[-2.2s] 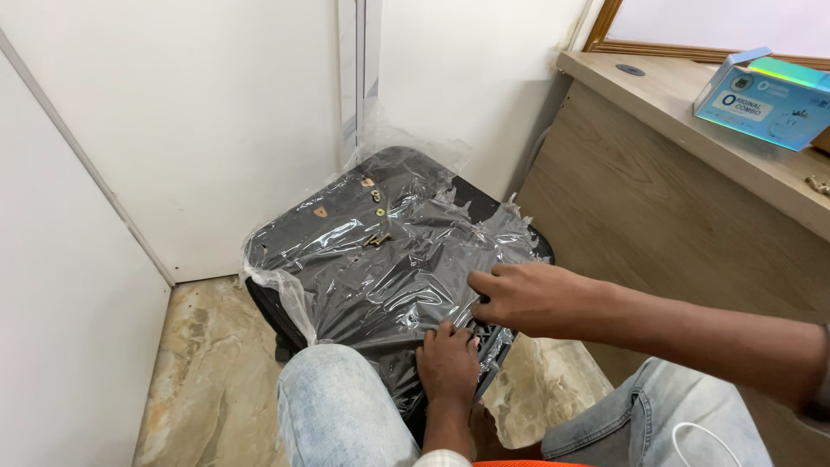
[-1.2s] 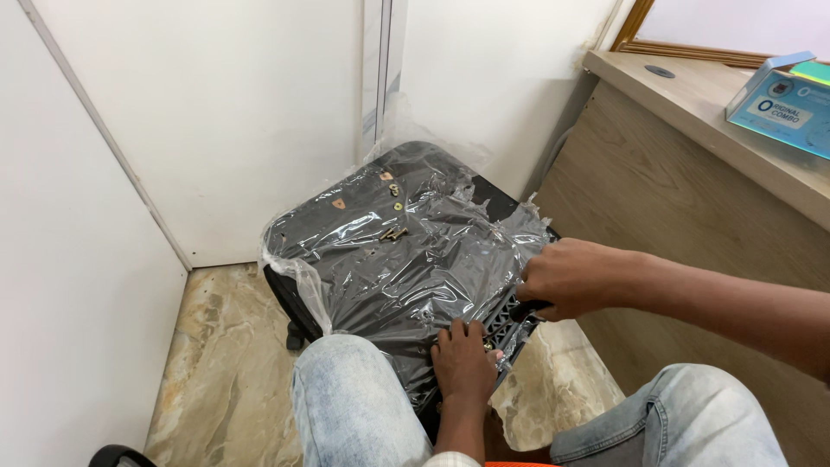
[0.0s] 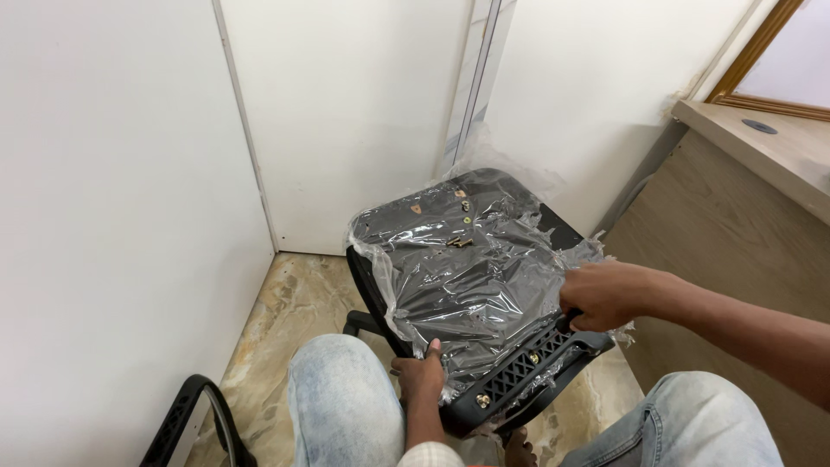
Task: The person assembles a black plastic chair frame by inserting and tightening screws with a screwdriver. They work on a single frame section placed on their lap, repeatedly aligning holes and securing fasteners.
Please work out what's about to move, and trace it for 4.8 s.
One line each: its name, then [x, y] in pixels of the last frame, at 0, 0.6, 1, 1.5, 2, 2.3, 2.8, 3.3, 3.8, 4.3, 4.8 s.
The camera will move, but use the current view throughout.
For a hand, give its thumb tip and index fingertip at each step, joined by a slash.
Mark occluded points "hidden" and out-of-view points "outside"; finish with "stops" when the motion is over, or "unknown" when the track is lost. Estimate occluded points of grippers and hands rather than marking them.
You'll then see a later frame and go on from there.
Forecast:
black-handled screwdriver: [568, 319] [570, 308] [633, 336] [583, 360] [568, 352] [561, 341] [557, 347] [558, 352] [533, 346] [540, 356] [537, 359]
black chair seat in plastic wrap: [472, 279] [470, 276] [492, 283] [487, 277] stops
left hand: [436, 342]/[399, 363] [470, 363]/[467, 344] [507, 412]/[497, 382] [498, 393]/[487, 379] [494, 394]/[487, 380] [534, 390]/[507, 349] [564, 369]/[525, 322] [563, 377]/[547, 336] [551, 362]/[522, 322] [548, 377]/[531, 332] [552, 378]/[529, 337]
right hand: [577, 322]/[585, 317] [565, 319]/[565, 304] [642, 334]/[646, 305] [596, 364]/[595, 336] [573, 360]/[575, 322] [562, 354]/[592, 343] [566, 365]/[552, 326] [564, 376]/[553, 339] [559, 368]/[531, 345] [554, 369]/[532, 343] [553, 377]/[527, 342]

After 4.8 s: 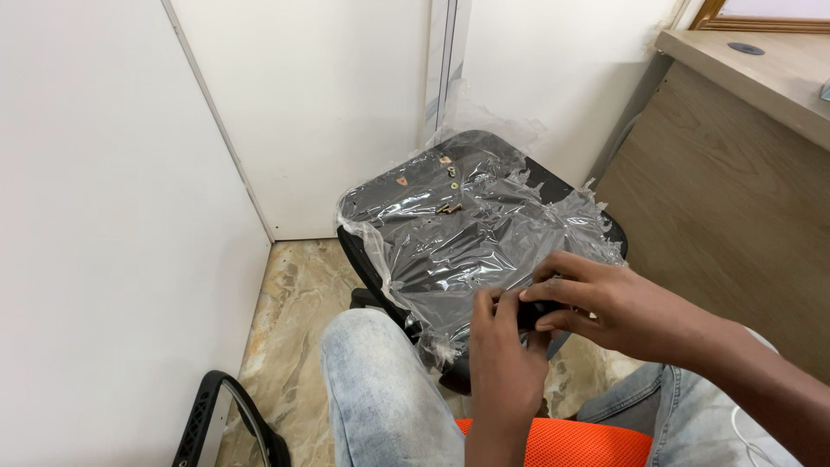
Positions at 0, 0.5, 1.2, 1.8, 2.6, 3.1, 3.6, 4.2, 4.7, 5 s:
black-handled screwdriver: [532, 313] [524, 307] [511, 297] [514, 298] [511, 302] [500, 302] [504, 303] stops
left hand: [548, 329]/[523, 292] [539, 320]/[516, 290] [523, 313]/[498, 280] [526, 312]/[501, 279] [520, 315]/[501, 281] [516, 315]/[495, 286] [521, 315]/[495, 282] [519, 323]/[495, 287] [512, 316]/[491, 283] [520, 324]/[494, 288]
right hand: [548, 328]/[522, 297] [545, 327]/[514, 301] [527, 316]/[500, 295] [523, 314]/[500, 282] [523, 317]/[500, 286] [523, 315]/[493, 300] [522, 312]/[498, 304] [518, 323]/[498, 289] [511, 321]/[491, 289] [511, 324]/[495, 292]

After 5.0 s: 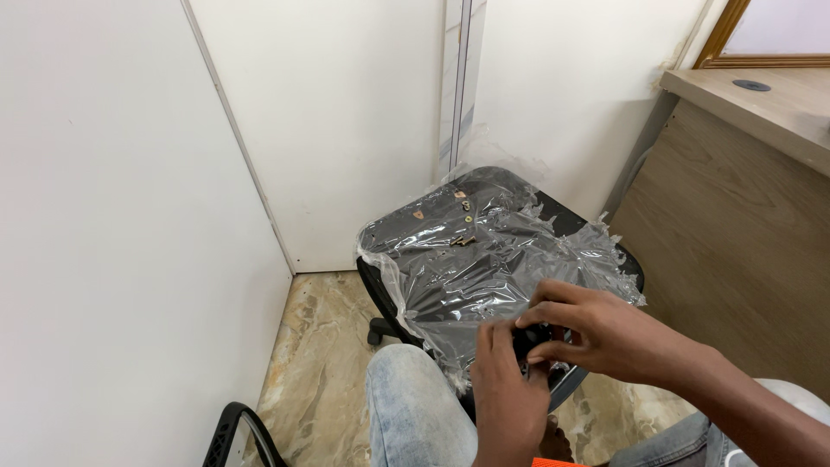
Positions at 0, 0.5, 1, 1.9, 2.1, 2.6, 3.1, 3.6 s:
left hand: [543, 358]/[515, 322] [534, 347]/[513, 319] [542, 352]/[515, 315] [547, 352]/[525, 323] [553, 352]/[531, 318] [554, 360]/[533, 325] [546, 348]/[525, 315] [553, 355]/[527, 316]

